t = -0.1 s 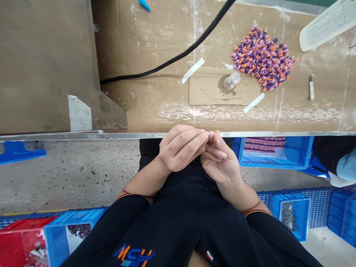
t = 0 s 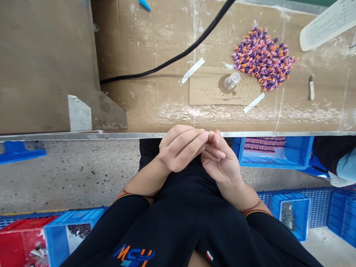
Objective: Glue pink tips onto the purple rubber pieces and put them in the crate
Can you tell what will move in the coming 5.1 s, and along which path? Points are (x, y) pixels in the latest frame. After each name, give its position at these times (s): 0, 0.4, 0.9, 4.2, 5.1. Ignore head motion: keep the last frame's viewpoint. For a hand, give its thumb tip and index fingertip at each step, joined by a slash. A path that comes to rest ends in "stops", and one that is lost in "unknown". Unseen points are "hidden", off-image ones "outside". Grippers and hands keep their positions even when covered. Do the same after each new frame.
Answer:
small purple rubber piece: hidden hidden hidden (235, 76) (241, 65)
small pale pink piece: hidden hidden hidden (164, 137) (201, 98)
left hand: (205, 141)/(209, 139) (204, 136)/(208, 134) (206, 131)/(208, 132) (164, 135)/(158, 136) (195, 100)/(196, 99)
right hand: (217, 135)/(216, 138) (210, 128)/(214, 132) (208, 123)/(214, 128) (240, 76)/(235, 83) (245, 69)/(241, 72)

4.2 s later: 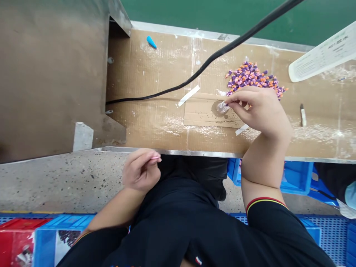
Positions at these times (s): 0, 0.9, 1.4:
small purple rubber piece: (226, 105) (230, 97) (234, 88)
small pale pink piece: (156, 157) (193, 122) (195, 124)
left hand: (156, 156)/(151, 155) (188, 125)/(190, 122) (195, 125)/(194, 128)
right hand: (230, 105)/(225, 110) (234, 101)/(230, 103) (232, 90)/(233, 92)

